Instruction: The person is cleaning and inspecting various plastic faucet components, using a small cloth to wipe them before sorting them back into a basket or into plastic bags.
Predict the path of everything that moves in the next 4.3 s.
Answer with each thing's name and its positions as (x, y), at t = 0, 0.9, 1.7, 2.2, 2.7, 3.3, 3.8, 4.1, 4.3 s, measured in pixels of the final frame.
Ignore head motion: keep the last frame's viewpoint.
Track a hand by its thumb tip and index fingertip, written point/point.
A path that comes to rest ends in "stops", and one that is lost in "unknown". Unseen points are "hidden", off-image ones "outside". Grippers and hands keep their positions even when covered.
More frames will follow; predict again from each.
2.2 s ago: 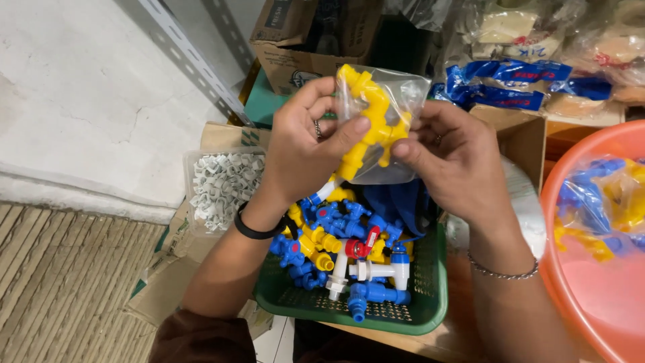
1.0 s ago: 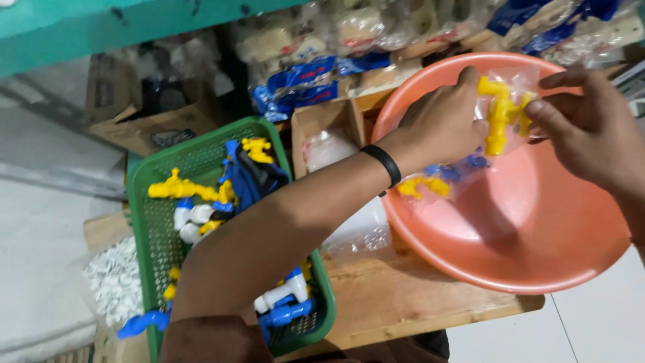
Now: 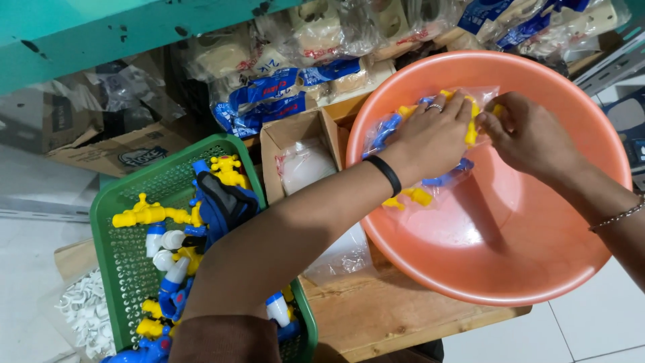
yellow faucet in clear plastic bag: (476, 117) (473, 115) (456, 125) stops
blue and grey cloth with black edging: (225, 204) (225, 204) (225, 204) (225, 204) (248, 223) (222, 192) (224, 204) (184, 222) (195, 230)
left hand: (476, 137)/(469, 99) (463, 157)/(466, 102) (468, 161)/(470, 110) (334, 187)/(336, 174) (222, 215)/(193, 161) (186, 238)/(177, 219) (209, 242)/(198, 221) (213, 248)/(208, 230) (216, 253)/(209, 236)
right hand: (484, 115)/(494, 121) (470, 126)/(476, 110) (470, 126)/(475, 99) (342, 163)/(353, 152) (249, 220)/(252, 184) (233, 167)/(203, 138) (226, 174)/(203, 151) (206, 196)/(171, 173) (206, 199)/(171, 183)

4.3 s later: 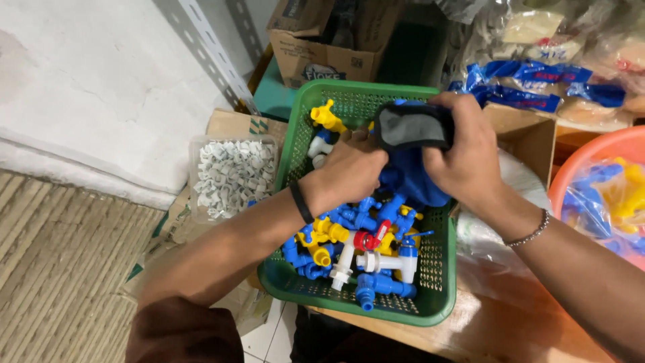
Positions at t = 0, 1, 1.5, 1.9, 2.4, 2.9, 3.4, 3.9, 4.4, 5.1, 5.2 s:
blue and grey cloth with black edging: (414, 149) (405, 159) (391, 154) (397, 173) (418, 175) (416, 152) (416, 167) (453, 159) (422, 176) (462, 164) (449, 165)
blue plastic faucet with cross handle: hidden (357, 150) (385, 133) (402, 139) (393, 183) (418, 163) (443, 143) (420, 112) (407, 106) (425, 140) (423, 138)
left hand: (375, 182)/(376, 164) (372, 160)/(356, 148) (379, 162)/(370, 109) (398, 182)/(407, 159) (409, 185)/(398, 186) (412, 155)/(399, 161) (433, 158)/(425, 164) (422, 137)/(403, 91) (407, 120)/(399, 96) (415, 146)/(419, 143) (429, 149)/(428, 138)
right hand: (433, 129)/(432, 98) (417, 145)/(404, 116) (408, 152)/(398, 119) (422, 170)/(415, 146) (442, 167)/(437, 145) (434, 154)/(438, 131) (426, 173)/(424, 155) (478, 135)/(491, 135) (419, 170)/(427, 162) (488, 148)/(506, 137) (450, 154)/(461, 142)

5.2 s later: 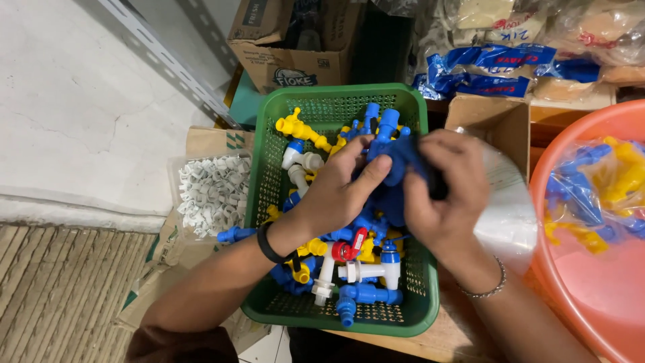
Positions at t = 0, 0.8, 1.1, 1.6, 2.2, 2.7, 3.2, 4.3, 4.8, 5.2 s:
blue and grey cloth with black edging: (409, 173) (404, 179) (409, 173) (400, 175) (399, 175) (400, 171) (395, 175) (391, 187) (396, 179) (399, 172)
blue plastic faucet with cross handle: (383, 146) (373, 145) (377, 147) (368, 141) (372, 142) (372, 146) (365, 146) (368, 145) (369, 149) (371, 151)
left hand: (387, 158)/(391, 144) (371, 150)/(383, 144) (374, 150)/(383, 143) (362, 145)/(372, 143) (365, 142)/(376, 140) (362, 140)/(370, 149) (356, 140)/(366, 160) (352, 140)/(363, 165) (361, 143)/(367, 167) (359, 139)/(367, 161)
right hand: (411, 161)/(419, 148) (398, 174)/(405, 154) (411, 155)/(421, 138) (388, 164)/(399, 147) (394, 161)/(409, 143) (395, 155)/(409, 136) (387, 173)/(399, 150) (378, 192)/(386, 169) (391, 177)/(404, 156) (393, 162)/(405, 144)

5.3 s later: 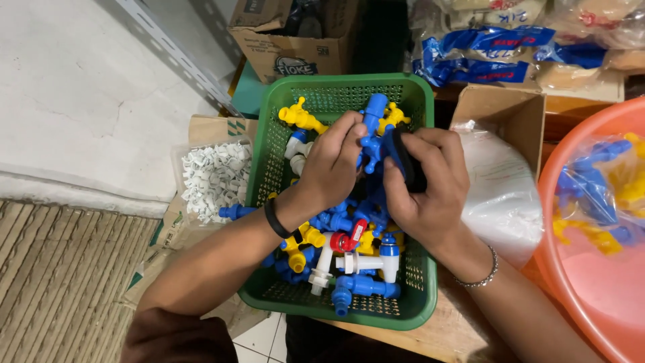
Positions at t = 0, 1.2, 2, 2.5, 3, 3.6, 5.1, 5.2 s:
blue and grey cloth with black edging: (398, 165) (403, 154) (385, 175) (402, 156) (392, 152) stops
blue plastic faucet with cross handle: (371, 139) (370, 136) (369, 131) (368, 133) (364, 123) stops
left hand: (359, 125)/(366, 148) (361, 124)/(367, 147) (351, 124)/(361, 148) (355, 122)/(365, 145) (353, 113)/(367, 133) (357, 114)/(368, 140) (359, 113)/(365, 145) (356, 111)/(361, 146)
right hand: (391, 155)/(403, 137) (397, 153)/(416, 129) (372, 179)/(376, 157) (389, 158)/(414, 130) (381, 151)/(397, 129) (386, 158)/(401, 136) (384, 153)/(403, 132) (382, 154)/(396, 131)

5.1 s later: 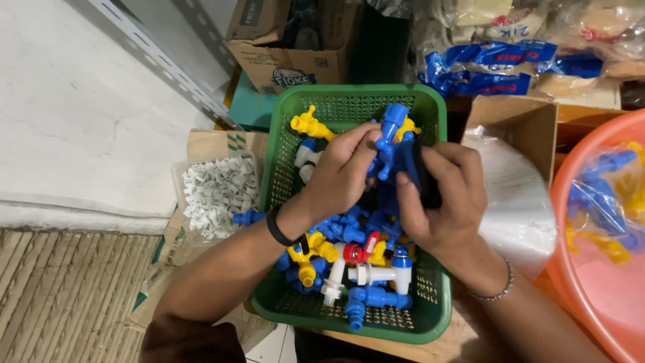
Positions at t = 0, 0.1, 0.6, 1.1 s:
blue plastic faucet with cross handle: (387, 145) (385, 143) (379, 146) (373, 148)
left hand: (375, 133)/(382, 164) (373, 132)/(378, 166) (363, 138)/(370, 171) (359, 137)/(373, 165)
right hand: (402, 172)/(420, 150) (399, 173)/(413, 150) (401, 166)/(421, 145) (399, 162)/(408, 141)

